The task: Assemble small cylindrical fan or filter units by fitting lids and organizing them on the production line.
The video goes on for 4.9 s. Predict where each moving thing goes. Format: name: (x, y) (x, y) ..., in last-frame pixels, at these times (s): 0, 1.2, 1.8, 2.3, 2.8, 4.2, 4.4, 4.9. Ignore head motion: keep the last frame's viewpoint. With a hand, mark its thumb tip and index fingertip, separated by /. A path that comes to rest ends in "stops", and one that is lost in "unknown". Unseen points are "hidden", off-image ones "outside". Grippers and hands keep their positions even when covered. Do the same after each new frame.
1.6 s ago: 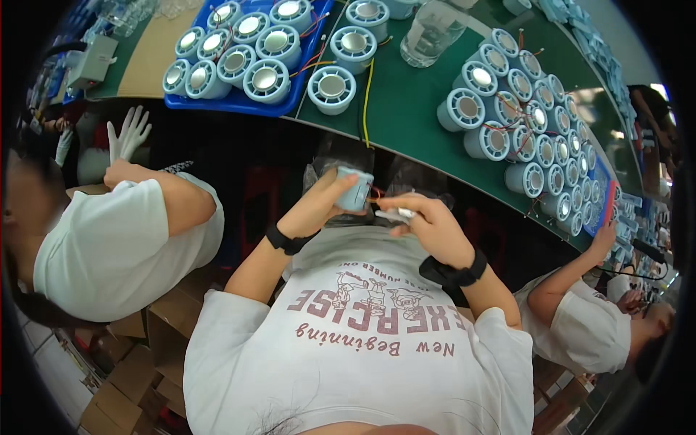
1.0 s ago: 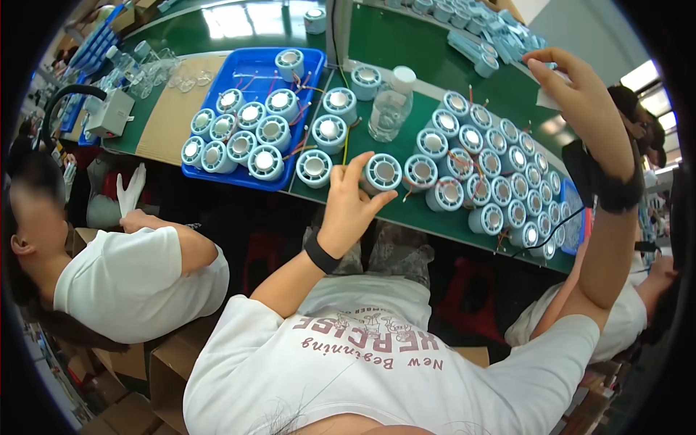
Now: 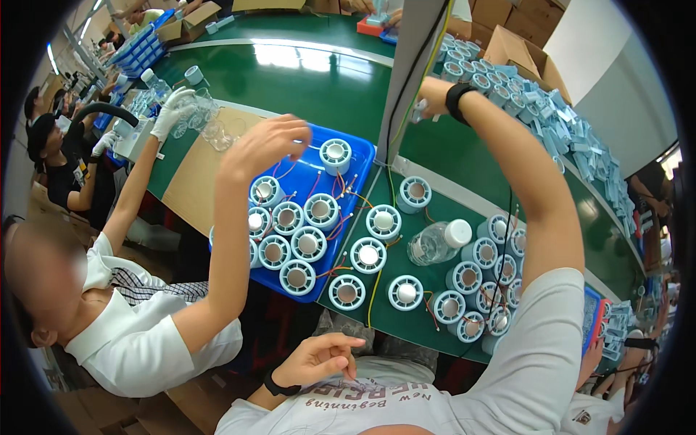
white wiping cloth: (420, 109) (478, 368) (496, 180) (462, 163) (458, 160) (458, 377) (462, 363) (420, 352)
light blue cylindrical fan unit: hidden (416, 407) (470, 196) (473, 226) stops
light blue cylindrical fan unit: (413, 195) (413, 195) (413, 195) (413, 195) (435, 166) (400, 380) (373, 378) (381, 341)
left hand: (344, 364)/(362, 345) (380, 377)/(427, 357) outside unknown
right hand: (426, 115)/(405, 95) (453, 381)/(426, 353) (489, 201)/(484, 161) (458, 185)/(435, 144) (457, 172)/(432, 139) (441, 389)/(431, 338) (466, 371)/(459, 338) (411, 358)/(415, 341)

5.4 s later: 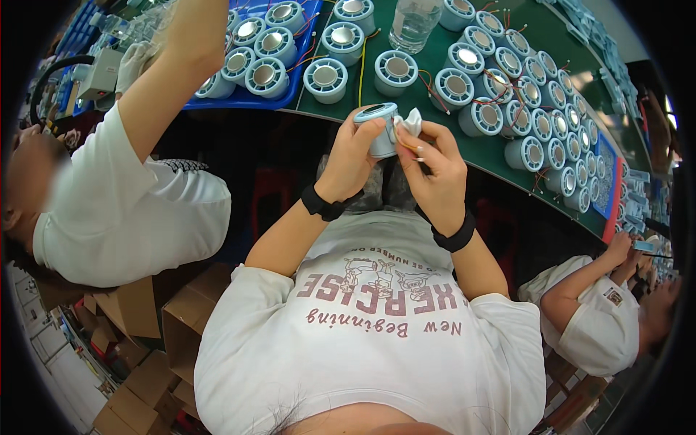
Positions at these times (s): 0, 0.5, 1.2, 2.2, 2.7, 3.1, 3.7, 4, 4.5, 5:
white wiping cloth: (409, 124) (399, 156) (510, 217) (530, 226) (519, 209) (462, 134) outside outside hidden hidden
light blue cylindrical fan unit: (377, 128) (387, 135) (525, 217) (532, 193) (497, 196) (427, 134) outside outside stops
clear plastic cover: hidden hidden hidden hidden hidden (407, 158) (375, 131) (366, 127) outside hidden
left hand: (378, 120)/(386, 110) (374, 125)/(382, 115) (518, 197)/(512, 202) (544, 208)/(535, 199) (495, 227)/(501, 180) (427, 178)/(407, 122) (395, 150)/(368, 90) (386, 148)/(358, 82) outside outside
right hand: (403, 147)/(404, 130) (386, 158)/(398, 138) (501, 218)/(513, 195) (525, 222)/(521, 209) (492, 216)/(507, 184) (432, 161)/(444, 104) outside outside (470, 1)/outside outside

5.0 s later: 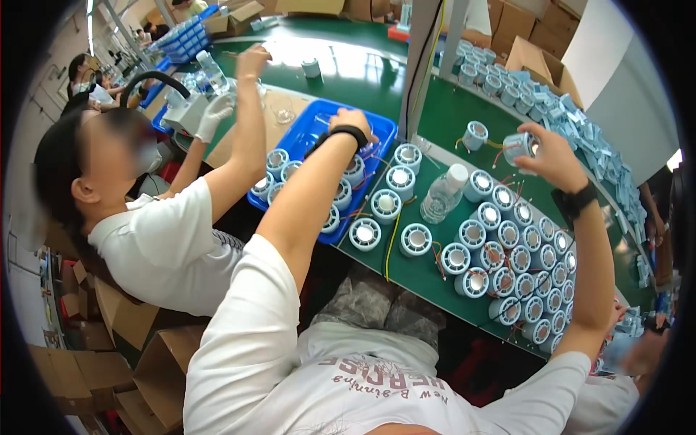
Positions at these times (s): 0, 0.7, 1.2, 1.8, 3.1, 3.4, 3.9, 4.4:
white wiping cloth: hidden hidden (472, 313) (477, 310) (478, 319) (471, 316) (501, 306) (549, 318)
light blue cylindrical fan unit: (520, 148) (415, 366) (417, 323) (436, 295) (439, 317) (432, 312) (475, 305) (437, 298)
left hand: (374, 142)/(353, 119) (437, 328)/(442, 238) (400, 311)/(435, 272) (392, 323)/(411, 307) outside unknown
right hand: (522, 162)/(523, 131) (454, 326)/(454, 261) (451, 334)/(461, 253) (448, 312)/(464, 265) (451, 317)/(479, 279) (450, 315)/(477, 277) (475, 303)/(508, 260) (550, 322)/(588, 240)

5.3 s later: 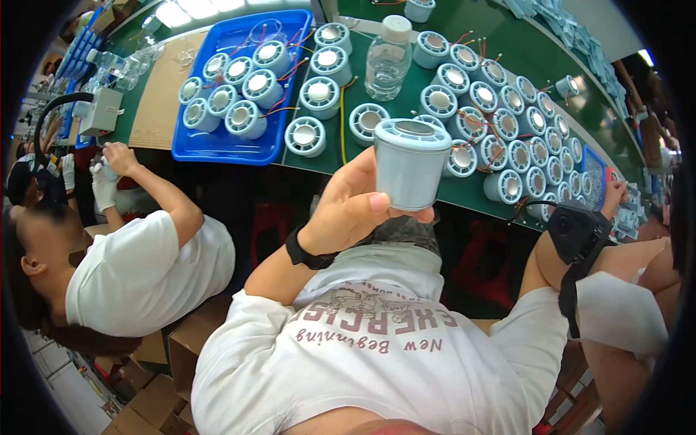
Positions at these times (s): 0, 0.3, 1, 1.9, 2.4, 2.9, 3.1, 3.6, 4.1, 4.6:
white wiping cloth: (620, 310) (546, 190) hidden hidden (524, 12) (574, 204) (531, 229) (505, 236) (491, 221) hidden
light blue cylindrical fan unit: (411, 163) (421, 150) (430, 60) (420, 67) stops
light blue cylindrical fan unit: (420, 9) (420, 9) (420, 9) (514, 46) (537, 26) (512, 428) outside (415, 335) (451, 251) (598, 127)
left hand: (388, 193)/(421, 142) (409, 198)/(412, 125) (353, 164)/(343, 163) outside (152, 48)/(154, 53) (241, 408)/(127, 327) (446, 294)/(438, 247) (358, 212)/(428, 208) (381, 175)/(452, 220) (395, 180)/(429, 217)
right hand: (557, 149)/(558, 79) (474, 193)/(491, 99) (429, 82)/(422, 42) (506, 61)/(494, 36) (508, 30)/outside (519, 243)/(508, 125) (485, 281)/(464, 178) (464, 267)/(445, 166) (450, 262)/(443, 177) (586, 133)/(605, 117)

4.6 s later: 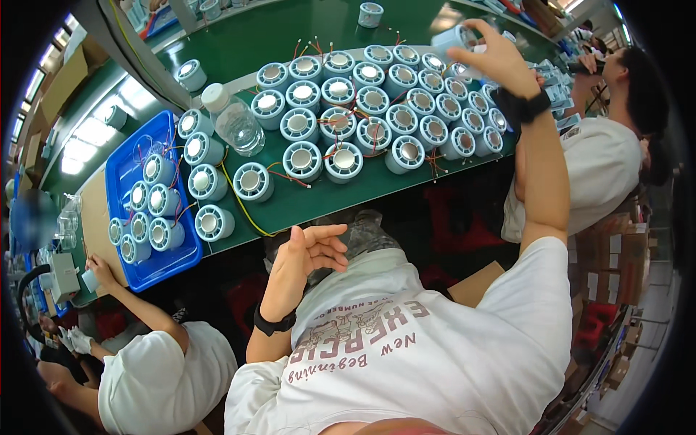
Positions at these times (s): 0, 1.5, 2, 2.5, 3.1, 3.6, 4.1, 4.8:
white wiping cloth: hidden (389, 18) (373, 96) (393, 122) (382, 51) (379, 31) (358, 2) (400, 127)
light blue cylindrical fan unit: (452, 41) hidden hidden hidden (450, 58) stops
light blue cylindrical fan unit: (371, 14) (354, 30) (311, 168) (333, 155) (471, 57) hidden hidden hidden
light blue cylindrical fan unit: (190, 75) (190, 75) (190, 75) (190, 75) (190, 75) (190, 75) (313, 6) (334, 157)
left hand: (287, 224)/(343, 231) (330, 214)/(359, 199) (327, 213)/(295, 159) (346, 195)/(317, 183) (317, 222)/(311, 204) (313, 210)/(314, 192) (308, 221)/(306, 192) (320, 199)/(306, 150)
right hand: (451, 55)/(463, 26) (387, 59)/(341, 23) (361, 82)/(311, 81) (381, 162)/(336, 98) (468, 68)/(467, 51) (365, 24)/(339, 4) (355, 22)/outside (378, 98)/(337, 111)

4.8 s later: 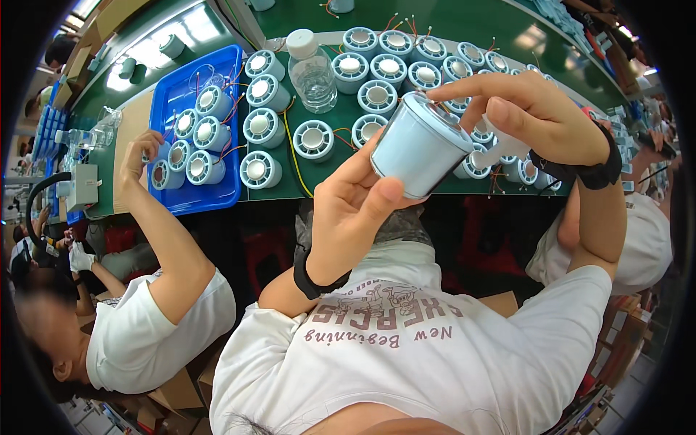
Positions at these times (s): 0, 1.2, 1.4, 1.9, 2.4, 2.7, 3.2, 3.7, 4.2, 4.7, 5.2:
white wiping cloth: (502, 144) hidden hidden hidden (463, 22) (467, 36) (477, 106) (466, 157) (453, 125) hidden hidden
light blue cylindrical fan unit: (420, 146) (567, 112) (576, 110) (560, 106) hidden hidden hidden hidden hidden hidden hidden
light blue cylindrical fan unit: (341, 4) (341, 4) (341, 4) (341, 4) (341, 4) (453, 13) (426, 127) (413, 161) (406, 149) (514, 57) (514, 64)
left hand: (399, 185)/(390, 128) (351, 163)/(383, 158) (369, 175)/(395, 171) (361, 170)/(382, 163) (360, 180)/(381, 169) (344, 186)/(362, 169) (405, 187)/(386, 110) (350, 175)/(379, 149) (344, 164)/(400, 172) (362, 173)/(394, 160) (360, 171)/(389, 157)

